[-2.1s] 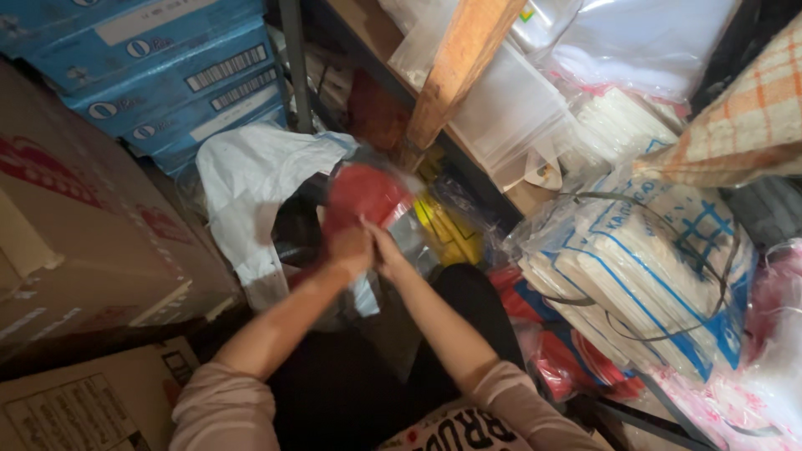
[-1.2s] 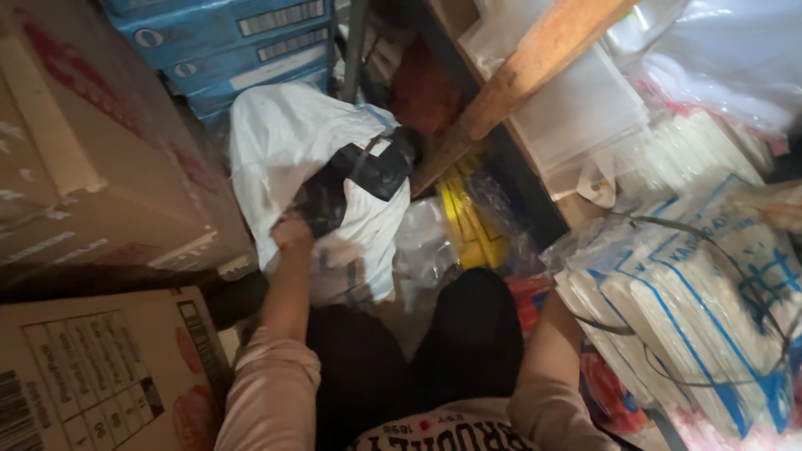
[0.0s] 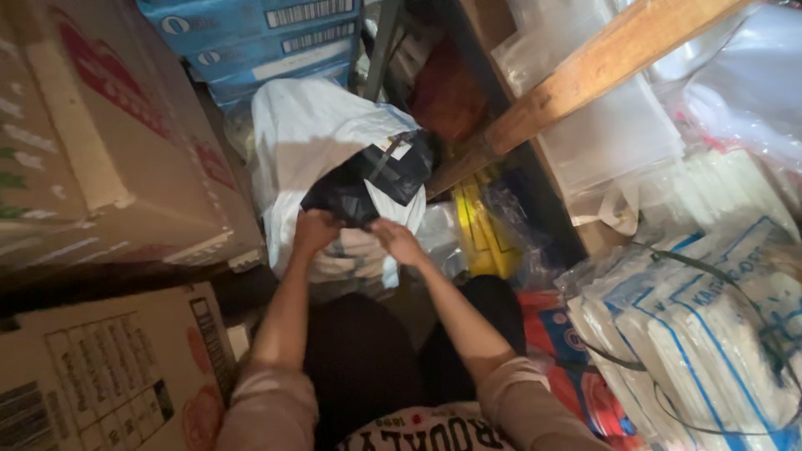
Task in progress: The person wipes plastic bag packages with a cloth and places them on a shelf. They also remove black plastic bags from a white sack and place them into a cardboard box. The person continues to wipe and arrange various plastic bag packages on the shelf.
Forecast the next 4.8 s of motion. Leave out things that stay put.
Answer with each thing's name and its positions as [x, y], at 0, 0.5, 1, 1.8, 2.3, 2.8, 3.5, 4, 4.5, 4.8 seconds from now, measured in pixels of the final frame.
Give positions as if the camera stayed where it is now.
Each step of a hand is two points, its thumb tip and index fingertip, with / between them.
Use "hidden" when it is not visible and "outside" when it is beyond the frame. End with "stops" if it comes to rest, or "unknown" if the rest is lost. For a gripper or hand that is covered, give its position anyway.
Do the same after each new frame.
white woven sack: [320, 169] [317, 164] [312, 150] [293, 147] [302, 157] [295, 151] [312, 154] [315, 161] stops
tied black plastic bag bundle: [341, 198] [379, 168] [393, 155] outside hidden hidden hidden hidden hidden hidden
left hand: [345, 223]/[332, 224] [362, 209]/[343, 219] [331, 175]/[324, 169] [331, 136]/[329, 124] [345, 143]/[341, 136] [352, 150]/[345, 137] [349, 206]/[343, 205] [355, 249]/[352, 249] [307, 211]/[301, 205] [304, 216]/[296, 212]
right hand: [374, 226]/[371, 219] [405, 191]/[424, 156] [390, 201]/[404, 164] unknown

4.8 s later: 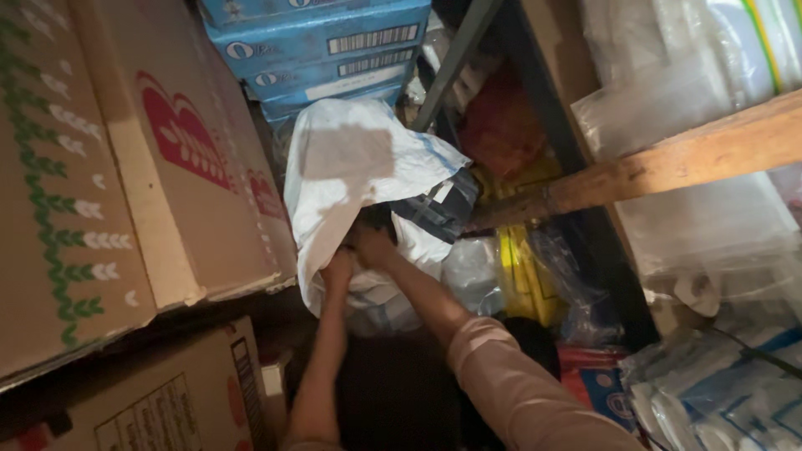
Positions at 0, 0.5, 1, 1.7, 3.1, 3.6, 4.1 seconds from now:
white woven sack: [355, 188] [362, 192] [365, 194] [364, 194] [370, 237] [370, 237] [359, 203]
tied black plastic bag bundle: [373, 225] [379, 258] [428, 297] [452, 283] hidden hidden hidden
left hand: [342, 241]/[334, 235] [344, 235]/[331, 230] [390, 231]/[376, 208] [367, 174]/[388, 170] [294, 291]/[342, 212] [342, 258]/[365, 202] [363, 218]/[364, 209]
right hand: [355, 258]/[342, 232] [377, 233]/[385, 239] [423, 306]/[443, 313] [444, 268]/[473, 248] unknown

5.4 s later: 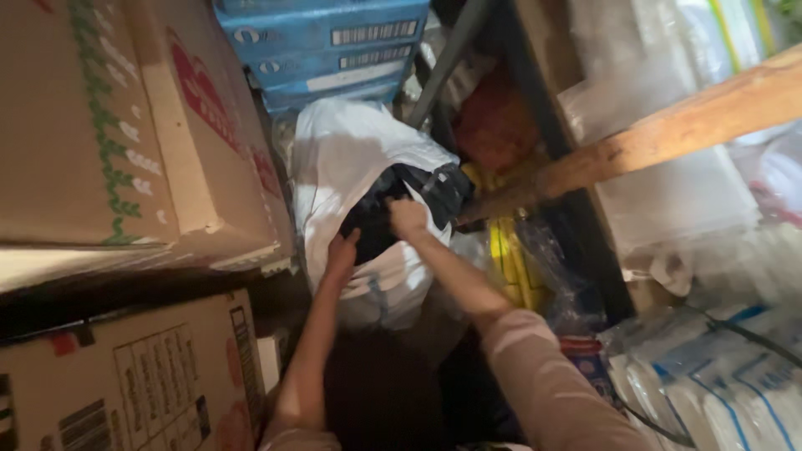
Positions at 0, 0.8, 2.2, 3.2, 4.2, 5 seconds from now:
white woven sack: [357, 188] [354, 153] [356, 172] [356, 172] [356, 172] [361, 194]
tied black plastic bag bundle: [376, 215] [377, 189] [340, 284] hidden hidden hidden
black bag bundle with label: [441, 190] hidden [415, 202] hidden hidden hidden
large tied black bag bundle: hidden hidden [359, 184] hidden [361, 173] [376, 217]
left hand: [358, 225]/[351, 222] [370, 210]/[358, 177] [345, 259]/[338, 230] outside [383, 190]/[380, 184] [382, 262]/[373, 257]
right hand: [391, 212]/[387, 199] [415, 206]/[421, 170] [415, 205]/[419, 201] unknown

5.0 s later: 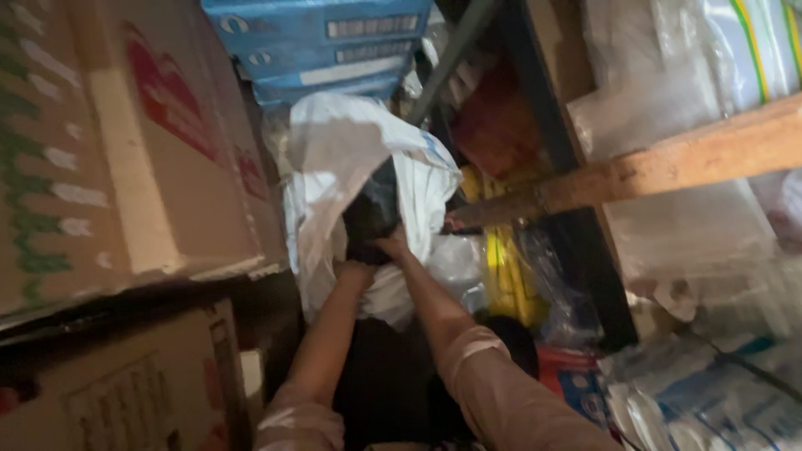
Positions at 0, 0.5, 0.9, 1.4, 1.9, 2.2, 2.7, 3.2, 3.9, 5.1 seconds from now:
white woven sack: [357, 194] [363, 192] [368, 194] [392, 211] [424, 353] stops
large tied black bag bundle: [372, 219] [373, 218] [361, 211] [372, 234] [470, 180] [462, 174] [394, 247] [399, 219] outside hidden
left hand: [377, 265]/[369, 260] [371, 265]/[361, 266] [337, 228]/[332, 225] [345, 211]/[357, 211] [353, 223]/[376, 221] [381, 201]/[408, 189] [361, 266]/[391, 252] [376, 249]/[406, 239] [392, 449]/[462, 437] unknown
right hand: [360, 237]/[375, 208] [361, 222]/[363, 220] [346, 241]/[364, 221] [377, 287]/[387, 254] [558, 303]/[588, 240] [569, 298]/[570, 244] [521, 356]/[508, 272] [582, 414]/[588, 259] unknown

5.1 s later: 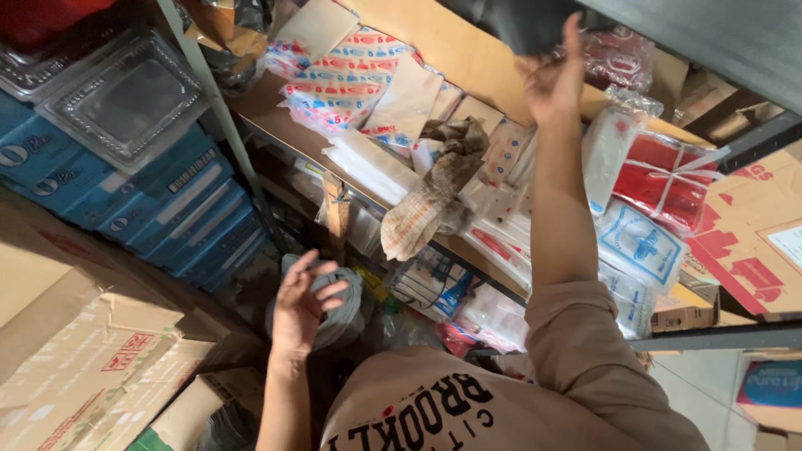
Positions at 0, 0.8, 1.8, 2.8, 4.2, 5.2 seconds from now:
white woven sack: [328, 307] [328, 307] [306, 298] [314, 310] outside outside
large tied black bag bundle: [533, 23] [518, 11] hidden hidden hidden hidden
black plastic bag bundle: hidden hidden [312, 316] [307, 292] [223, 389] hidden
left hand: [303, 274]/[316, 253] [322, 293]/[327, 291] [317, 334]/[315, 343] [304, 358]/[308, 358] outside [159, 430]/[144, 438]
right hand: [552, 42]/[538, 38] [338, 294]/[336, 289] [336, 331]/[323, 312] [302, 325]/[310, 325] outside outside/[181, 445]

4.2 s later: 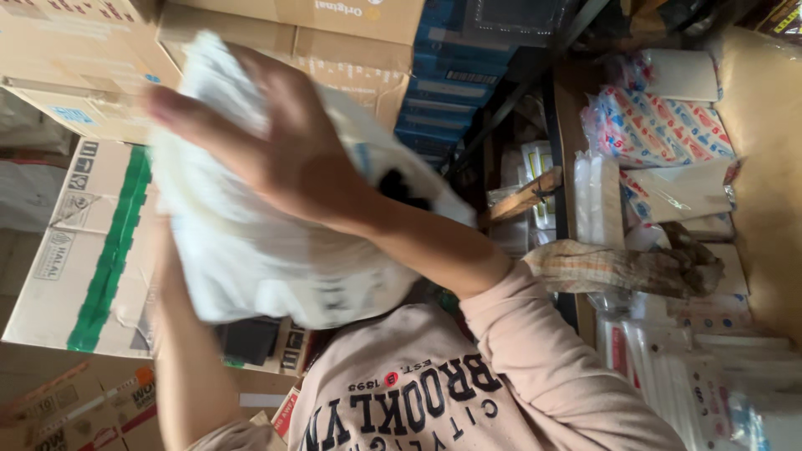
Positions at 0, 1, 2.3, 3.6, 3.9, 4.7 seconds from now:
white woven sack: [294, 219] [224, 212] [206, 171] [161, 152] [149, 146] [115, 176]
black plastic bag bundle: [401, 190] hidden hidden hidden hidden [239, 158]
left hand: [179, 190]/[196, 170] [305, 180]/[292, 174] [104, 125]/[72, 103] [151, 164]/[93, 108] [18, 117]/[15, 103] [24, 59]/[32, 29]
right hand: [185, 126]/[173, 75] [299, 231]/[309, 199] [211, 264]/[228, 167] [106, 175]/[89, 129] [269, 198]/[274, 134] [255, 202]/[272, 124]

